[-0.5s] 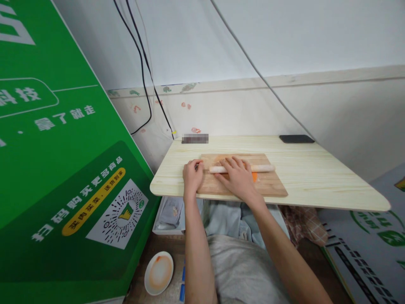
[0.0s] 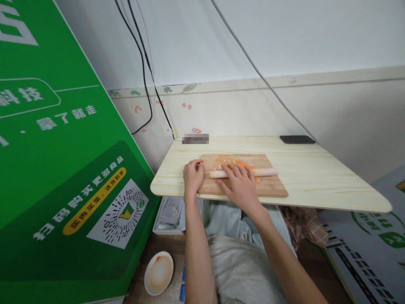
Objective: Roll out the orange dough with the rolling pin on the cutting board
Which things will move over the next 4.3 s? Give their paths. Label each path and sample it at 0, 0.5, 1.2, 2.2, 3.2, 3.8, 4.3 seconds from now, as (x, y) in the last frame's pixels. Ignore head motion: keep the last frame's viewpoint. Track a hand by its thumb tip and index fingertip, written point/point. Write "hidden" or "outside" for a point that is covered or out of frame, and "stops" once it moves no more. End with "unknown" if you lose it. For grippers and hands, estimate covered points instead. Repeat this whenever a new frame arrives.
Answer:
right hand: (219, 178)/(221, 166) (219, 180)/(222, 167) (221, 180)/(224, 166) (224, 175)/(229, 162) (226, 169)/(230, 160) (226, 168)/(230, 159) (227, 176)/(232, 162)

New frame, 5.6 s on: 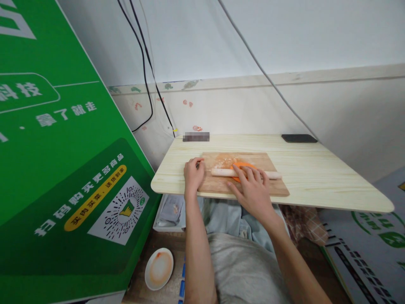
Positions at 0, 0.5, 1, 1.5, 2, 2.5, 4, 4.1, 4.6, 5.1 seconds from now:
right hand: (229, 180)/(233, 165) (227, 169)/(231, 157) (230, 183)/(234, 166) (229, 172)/(232, 160) (228, 168)/(232, 158) (230, 178)/(233, 163) (228, 176)/(233, 161) (227, 169)/(232, 158) (230, 187)/(234, 168) (227, 171)/(232, 159)

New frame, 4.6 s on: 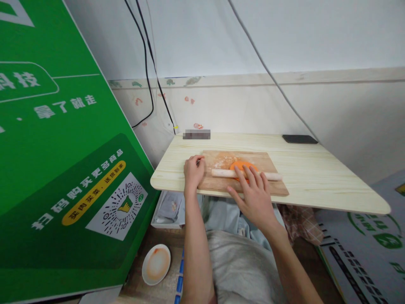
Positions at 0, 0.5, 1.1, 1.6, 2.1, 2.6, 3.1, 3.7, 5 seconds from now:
right hand: (230, 186)/(235, 167) (228, 169)/(233, 158) (228, 180)/(234, 164) (228, 175)/(233, 160) (228, 175)/(232, 161) (228, 172)/(232, 159) (229, 180)/(233, 162) (230, 179)/(233, 164) (229, 176)/(233, 162)

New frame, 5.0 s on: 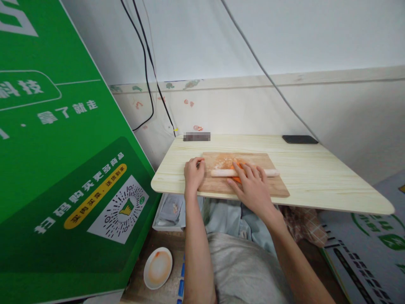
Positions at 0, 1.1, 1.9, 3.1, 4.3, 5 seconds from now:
right hand: (229, 177)/(233, 163) (228, 171)/(233, 159) (227, 164)/(230, 158) (229, 183)/(234, 168) (228, 168)/(230, 160) (227, 162)/(228, 162)

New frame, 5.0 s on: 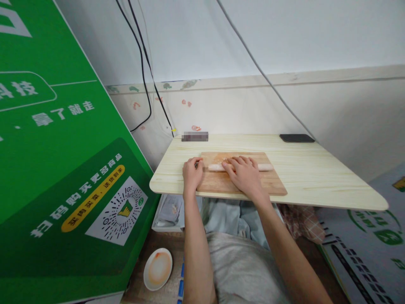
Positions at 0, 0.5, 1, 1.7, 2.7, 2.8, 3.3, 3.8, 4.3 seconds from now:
wooden rolling pin: (240, 167) (243, 176) (243, 177) (240, 167) (243, 176) (242, 173) (243, 176) (241, 171) (240, 168)
right hand: (225, 162)/(226, 161) (227, 182)/(231, 166) (228, 184)/(231, 168) (223, 161)/(225, 159) (227, 181)/(229, 167) (225, 174)/(228, 163) (227, 182)/(229, 167) (224, 169)/(226, 162) (222, 162)/(224, 162)

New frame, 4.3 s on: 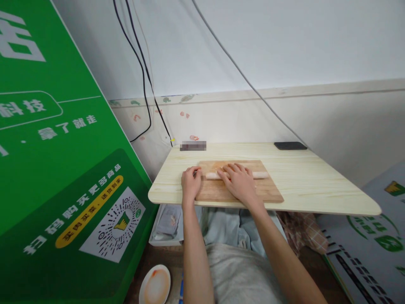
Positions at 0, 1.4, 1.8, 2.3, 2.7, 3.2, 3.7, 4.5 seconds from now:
wooden rolling pin: (237, 176) (238, 177) (240, 184) (241, 185) (238, 178) (240, 185) (240, 185) (238, 182)
right hand: (220, 171)/(222, 170) (220, 174)/(222, 169) (222, 191)/(226, 175) (223, 193)/(226, 176) (219, 179)/(224, 168) (222, 193)/(225, 176) (223, 193)/(226, 177) (220, 187)/(223, 173)

